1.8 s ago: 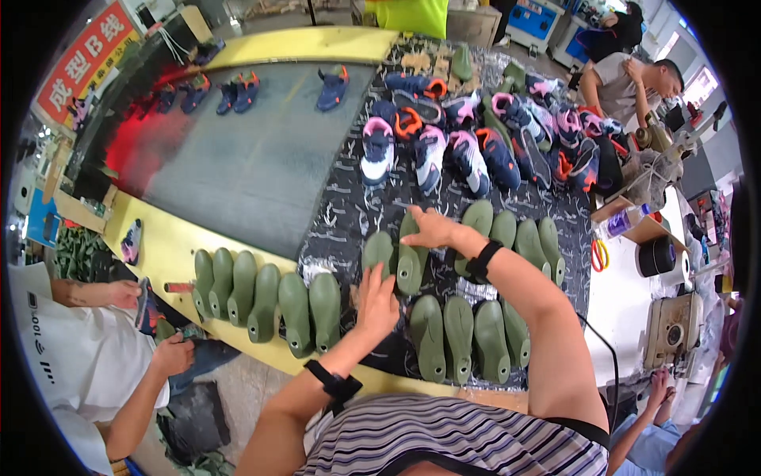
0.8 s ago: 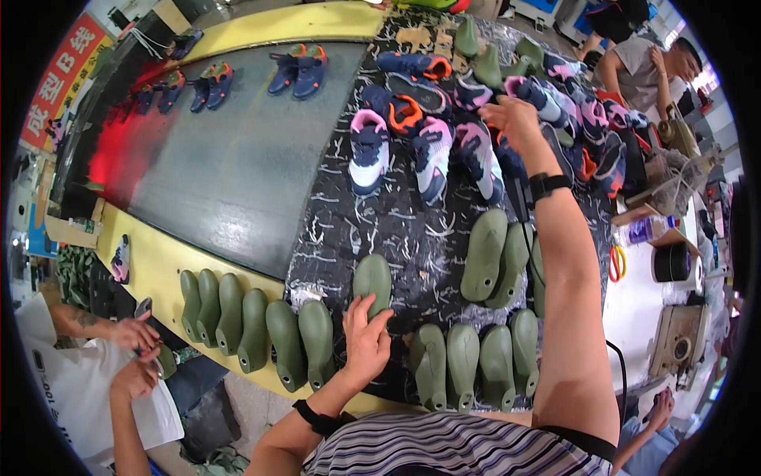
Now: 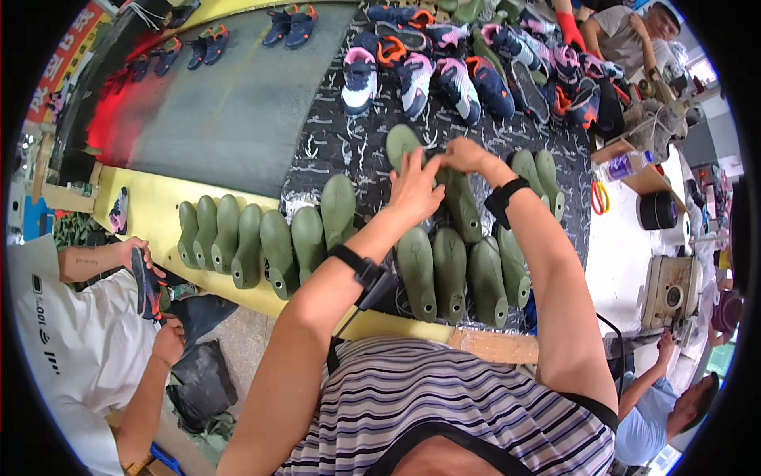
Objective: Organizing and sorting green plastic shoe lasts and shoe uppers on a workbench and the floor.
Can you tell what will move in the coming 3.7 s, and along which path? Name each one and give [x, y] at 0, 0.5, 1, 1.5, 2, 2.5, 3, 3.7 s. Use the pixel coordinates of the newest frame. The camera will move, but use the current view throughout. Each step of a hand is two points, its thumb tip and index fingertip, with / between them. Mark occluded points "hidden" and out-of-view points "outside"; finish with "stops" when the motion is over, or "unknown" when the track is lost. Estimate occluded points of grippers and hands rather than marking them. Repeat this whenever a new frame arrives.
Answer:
green plastic shoe last: [404, 152] [386, 170] [381, 175] [369, 204] stops
green plastic shoe last: [461, 202] [487, 114] hidden hidden hidden hidden hidden hidden
green plastic shoe last: [527, 176] [527, 176] [527, 176] [523, 197] [402, 195] stops
green plastic shoe last: [548, 180] [548, 180] [548, 180] [548, 180] [540, 194] [436, 198] [461, 219] [491, 246]
green plastic shoe last: [416, 273] [416, 273] [416, 273] [416, 273] [413, 261] [413, 248] [401, 242] [411, 245]
left hand: [437, 189]/[432, 161] [396, 215]/[403, 196] [383, 220]/[393, 196] [423, 267]/[425, 237] [435, 306]/[447, 276] [417, 293]/[423, 271] [411, 284]/[412, 270] [414, 285]/[414, 272]
right hand: [436, 160]/[455, 160] [531, 114]/[529, 113] [492, 85]/[490, 89] [498, 164]/[513, 142] [541, 194]/[553, 176] [450, 190]/[461, 174] [450, 137]/[450, 126] [527, 181]/[525, 178]

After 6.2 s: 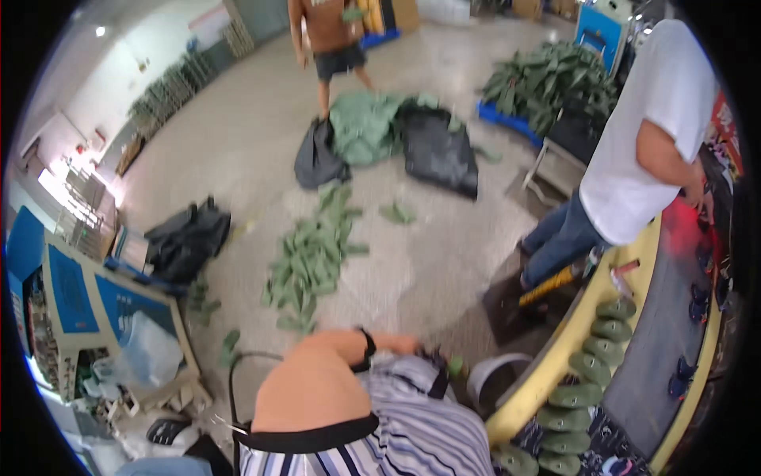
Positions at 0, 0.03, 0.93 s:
right hand: outside [580, 466]/[574, 466] outside

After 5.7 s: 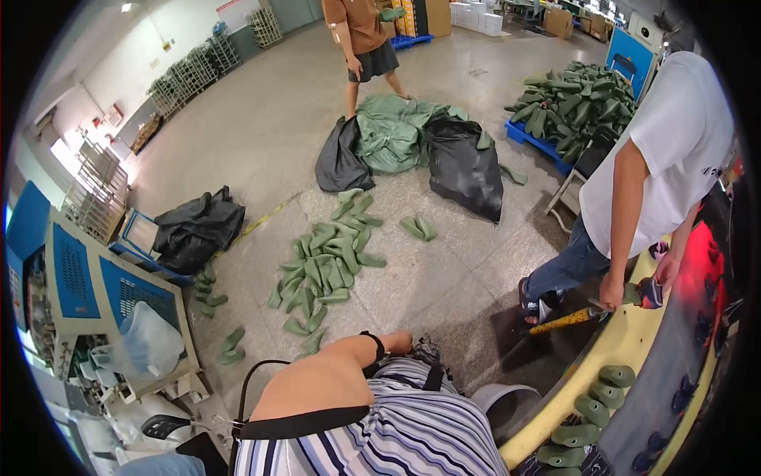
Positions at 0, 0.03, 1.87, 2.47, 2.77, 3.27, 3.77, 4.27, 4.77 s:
left hand: [406, 351]/[404, 349] [406, 351]/[404, 349] [455, 373]/[463, 370] outside outside outside outside outside outside

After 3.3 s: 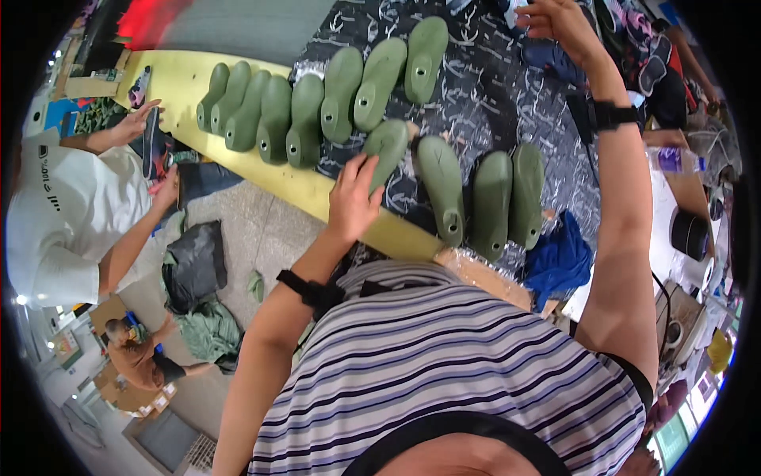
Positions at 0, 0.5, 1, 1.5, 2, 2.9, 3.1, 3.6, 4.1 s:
green plastic shoe last: [441, 188] [441, 188] [464, 157] [485, 191] [532, 108] hidden hidden hidden hidden
green plastic shoe last: [491, 203] [491, 203] [491, 203] [491, 203] [491, 203] [491, 203] [492, 193] [458, 170] [442, 169]
green plastic shoe last: [527, 194] [527, 194] [527, 194] [527, 194] [527, 194] [527, 194] [532, 187] [500, 211] [567, 91]
left hand: [378, 192]/[374, 160] [415, 199]/[407, 167] [459, 208]/[464, 164] [443, 227]/[464, 194] [440, 197]/[439, 160] [447, 197]/[447, 166] [507, 246]/[517, 200] [472, 206]/[471, 193] [436, 208]/[448, 185]
right hand: outside/[519, 4] [532, 190]/[545, 170] [496, 146]/[491, 118] [479, 161]/[483, 156] [565, 140]/[550, 137] [544, 161]/[542, 146] [538, 151]/[539, 154] [511, 148]/[509, 147] [581, 118]/[570, 111]

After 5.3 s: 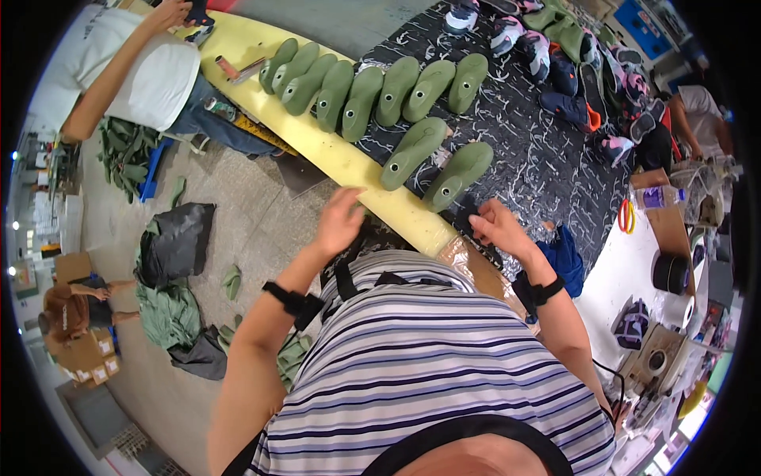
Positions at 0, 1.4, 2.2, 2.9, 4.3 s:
left hand: [358, 214]/[359, 195] [313, 374]/[312, 380] [295, 354]/[297, 352] [369, 361]/[376, 357] [260, 295]/[266, 289]
right hand: [471, 219]/[476, 215] [282, 314]/[287, 304] [316, 285]/[320, 275] [292, 266]/[297, 262] [246, 295]/[251, 296]

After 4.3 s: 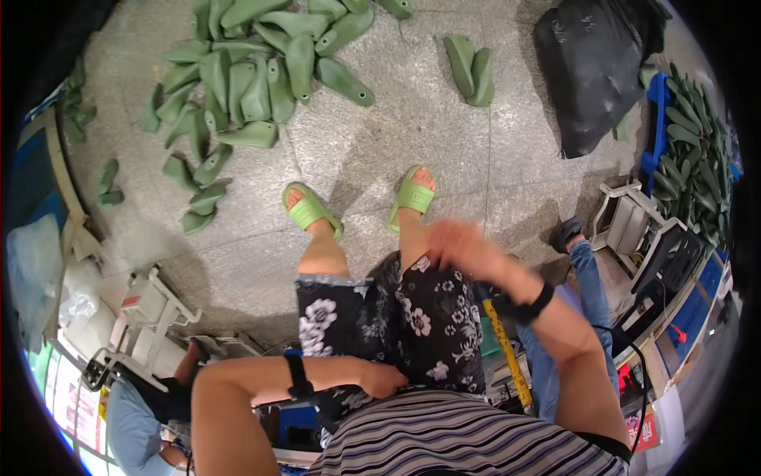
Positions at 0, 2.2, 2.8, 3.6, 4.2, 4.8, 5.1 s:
green plastic shoe last: [345, 81] [449, 38] [441, 22] [436, 20] [403, 110] stops
green plastic shoe last: [345, 32] [345, 32] [377, 33] [386, 36] [386, 36] [378, 32] [373, 38]
green plastic shoe last: [297, 24] [297, 24] [297, 24] [324, 31] [369, 119] [377, 126] [377, 126]
green plastic shoe last: [300, 64] [300, 64] [300, 64] [300, 64] [300, 64] [327, 68] [343, 65]
left hand: [398, 394]/[398, 390] [361, 73]/[355, 59] [380, 60]/[374, 44] [322, 10]/[301, 18] [380, 123]/[359, 102] [323, 90]/[311, 76] [375, 88]/[353, 74]
right hand: [436, 246]/[426, 246] [451, 48]/[447, 24] [442, 31]/[451, 14] [437, 31]/[440, 11] [413, 126]/[407, 110] [395, 37]/[398, 24] [371, 52]/[379, 44]

